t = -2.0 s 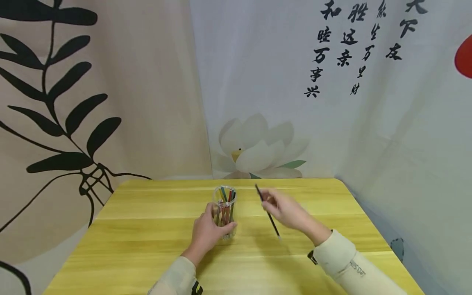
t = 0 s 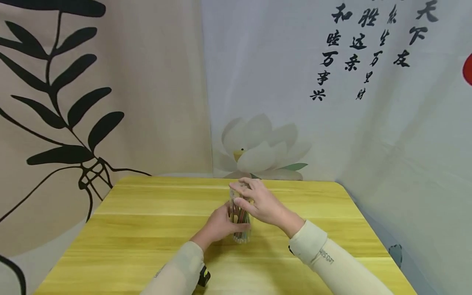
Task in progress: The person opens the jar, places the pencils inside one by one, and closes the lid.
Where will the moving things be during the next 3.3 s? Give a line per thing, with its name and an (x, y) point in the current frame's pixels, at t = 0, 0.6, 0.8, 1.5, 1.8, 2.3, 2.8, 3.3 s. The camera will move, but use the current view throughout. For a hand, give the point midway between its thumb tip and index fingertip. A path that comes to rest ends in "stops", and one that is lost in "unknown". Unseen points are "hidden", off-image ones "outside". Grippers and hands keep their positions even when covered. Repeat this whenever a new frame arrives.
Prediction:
right hand: (230, 191) (229, 197) (228, 193) (233, 201) (234, 199) (235, 201) (241, 201) (232, 202)

